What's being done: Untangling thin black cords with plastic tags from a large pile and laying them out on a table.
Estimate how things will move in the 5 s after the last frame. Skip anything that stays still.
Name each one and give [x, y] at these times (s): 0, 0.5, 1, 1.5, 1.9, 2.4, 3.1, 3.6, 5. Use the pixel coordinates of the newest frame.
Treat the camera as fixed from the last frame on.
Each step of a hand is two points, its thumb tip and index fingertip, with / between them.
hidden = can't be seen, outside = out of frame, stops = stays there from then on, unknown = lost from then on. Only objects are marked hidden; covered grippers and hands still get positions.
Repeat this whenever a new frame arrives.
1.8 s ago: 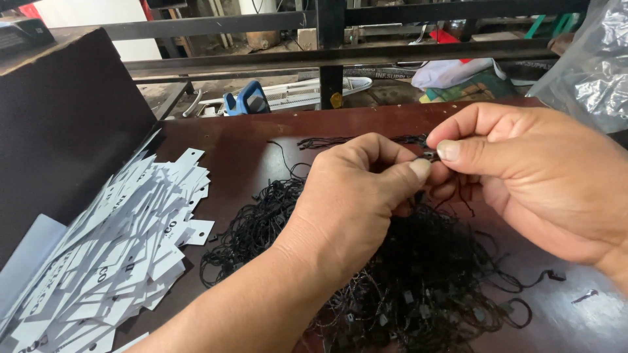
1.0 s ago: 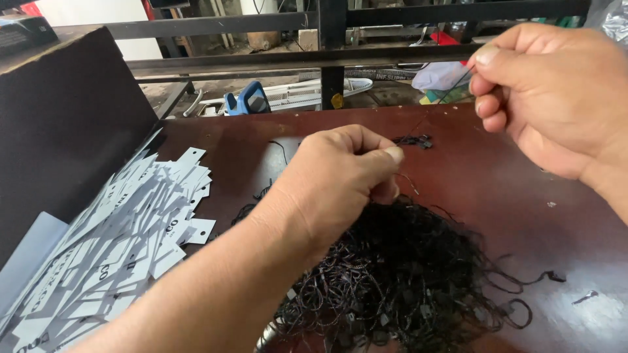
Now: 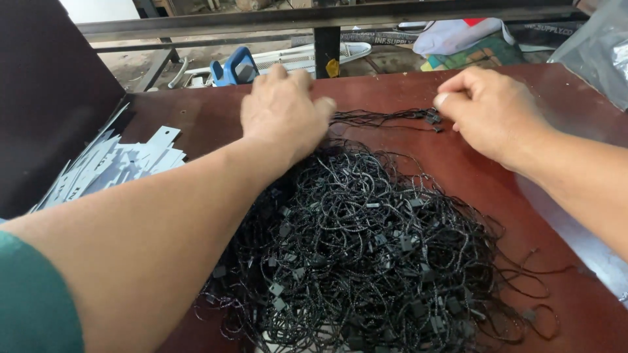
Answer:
thin black cord with plastic tag: hidden hidden hidden hidden hidden [419, 220] [463, 193] [450, 168] [443, 154]
left hand: [329, 99]/[308, 84] [294, 107]/[308, 118] [283, 166]/[309, 170] [265, 160]/[281, 162] [314, 188]/[320, 161] [329, 216]/[328, 195] [365, 190]/[344, 149] [468, 189]/[441, 198] [431, 179]/[422, 182]
right hand: [443, 99]/[439, 100] [428, 110]/[419, 115] [422, 189]/[394, 177] [432, 149]/[418, 146] [384, 199]/[369, 177] [429, 213]/[424, 226] [494, 181]/[444, 164] [469, 166]/[435, 125] [460, 128]/[450, 131]

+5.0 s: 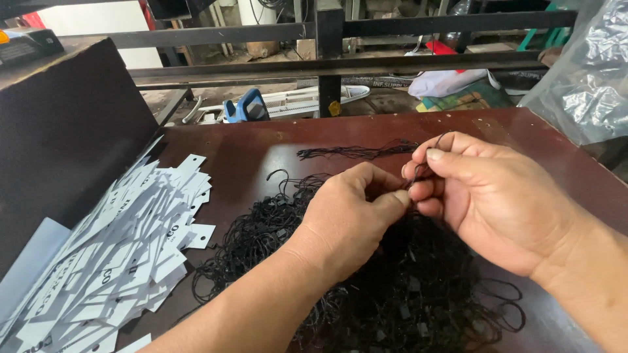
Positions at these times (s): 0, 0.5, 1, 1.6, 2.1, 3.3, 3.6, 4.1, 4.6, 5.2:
thin black cord with plastic tag: [416, 176] [409, 193] [436, 177] [453, 165] [425, 181] [388, 165] [398, 178] [367, 135] [358, 144] [355, 153]
left hand: [407, 194]/[402, 198] [374, 180]/[384, 193] [396, 169]/[385, 144] [395, 171]/[393, 189] [407, 174]/[400, 189] [331, 109]/[343, 119] [385, 114]/[382, 139] [304, 116]/[309, 116] [297, 145]/[301, 151] [298, 144]/[293, 139]
right hand: [428, 158]/[421, 160] [449, 191]/[437, 177] [454, 156]/[435, 162] [475, 131]/[464, 129] [441, 150]/[426, 156] [449, 187]/[431, 189] [408, 194]/[384, 132] [429, 149]/[423, 162] [418, 142]/[415, 147] [410, 147]/[403, 133]

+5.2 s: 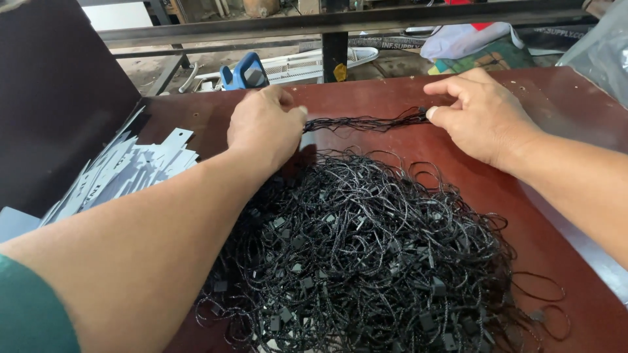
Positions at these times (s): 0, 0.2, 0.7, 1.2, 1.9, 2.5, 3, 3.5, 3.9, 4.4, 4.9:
thin black cord with plastic tag: hidden hidden hidden hidden [453, 223] [470, 189] [474, 203] [465, 206] [461, 205] [459, 205] hidden
small bundle of straight black cords: [367, 124] [372, 122] stops
left hand: [298, 111]/[292, 105] [334, 125]/[324, 99] [321, 103]/[310, 108] [321, 115]/[324, 123] [363, 216]/[356, 200] [338, 196]/[338, 210] [345, 204]/[341, 215] [360, 211]/[354, 205] [226, 184]/[260, 161] [237, 178]/[237, 181] [224, 136]/[275, 133]
right hand: [434, 113]/[425, 96] [424, 120]/[409, 98] [439, 106]/[427, 105] [437, 113]/[427, 110] [476, 236]/[462, 230] [515, 189]/[487, 181] [498, 213]/[490, 221] [485, 224]/[475, 222] [485, 222]/[473, 220] [487, 223]/[474, 218] [559, 172]/[542, 142]

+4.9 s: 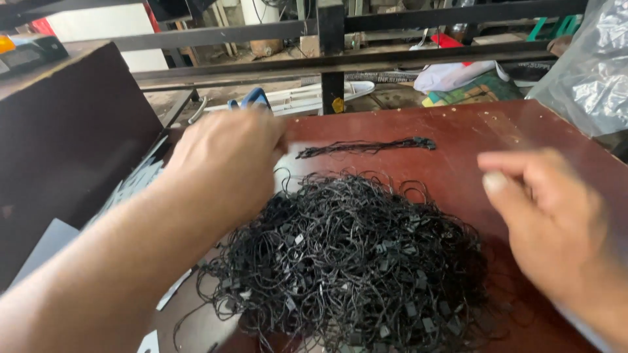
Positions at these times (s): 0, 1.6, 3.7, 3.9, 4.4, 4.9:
left hand: [241, 159]/[279, 157] [293, 133]/[294, 126] [304, 159]/[304, 150] [292, 163]/[294, 152] [392, 190]/[393, 175] [357, 210]/[359, 191]
right hand: [498, 183]/[487, 162] [434, 129]/[426, 121] unknown

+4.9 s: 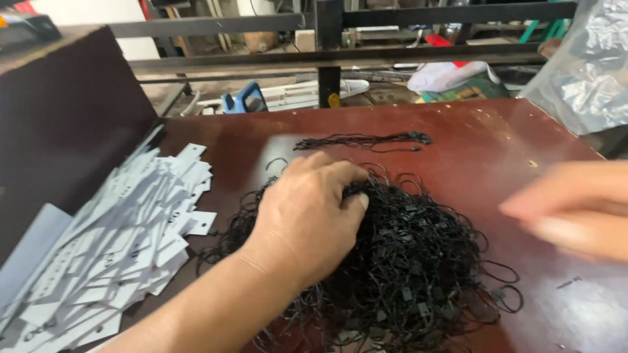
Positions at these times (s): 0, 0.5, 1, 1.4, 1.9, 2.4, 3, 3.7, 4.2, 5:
thin black cord with plastic tag: hidden [443, 187] [448, 50] [389, 89] [363, 137] hidden hidden hidden hidden hidden
thin black cord with plastic tag: hidden hidden hidden hidden hidden hidden hidden [444, 164] [432, 113] [416, 150]
left hand: [360, 198]/[362, 181] [352, 211]/[350, 191] [462, 72]/[447, 64] [310, 108]/[312, 119] [295, 138]/[308, 144] [316, 135]/[317, 139] [305, 184]/[306, 178] [423, 140]/[388, 102] [390, 162]/[397, 182] [396, 159]/[396, 175]
right hand: [489, 216]/[462, 203] [458, 157]/[454, 166] outside/[466, 14] [473, 58]/[471, 60] [422, 132]/[417, 129] [411, 140]/[403, 131] [422, 208]/[413, 207] [464, 134]/[440, 128] [484, 53]/[466, 55] [429, 135]/[424, 138]

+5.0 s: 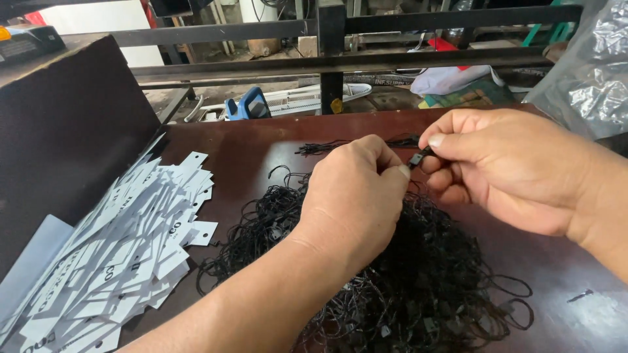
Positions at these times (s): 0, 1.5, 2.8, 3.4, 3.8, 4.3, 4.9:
thin black cord with plastic tag: [417, 160] [423, 133] [389, 155] [423, 150] [399, 106] [362, 143] hidden
left hand: [397, 170]/[397, 186] [351, 175]/[347, 196] [308, 165]/[313, 182] [404, 178]/[400, 190] [316, 136]/[320, 152] [291, 143]/[300, 150] [293, 141]/[297, 132]
right hand: [431, 144]/[425, 147] [493, 76]/[484, 84] [481, 150]/[464, 147] [444, 113]/[439, 100] [484, 71]/[479, 67] [425, 140]/[420, 139] [449, 152]/[438, 142]

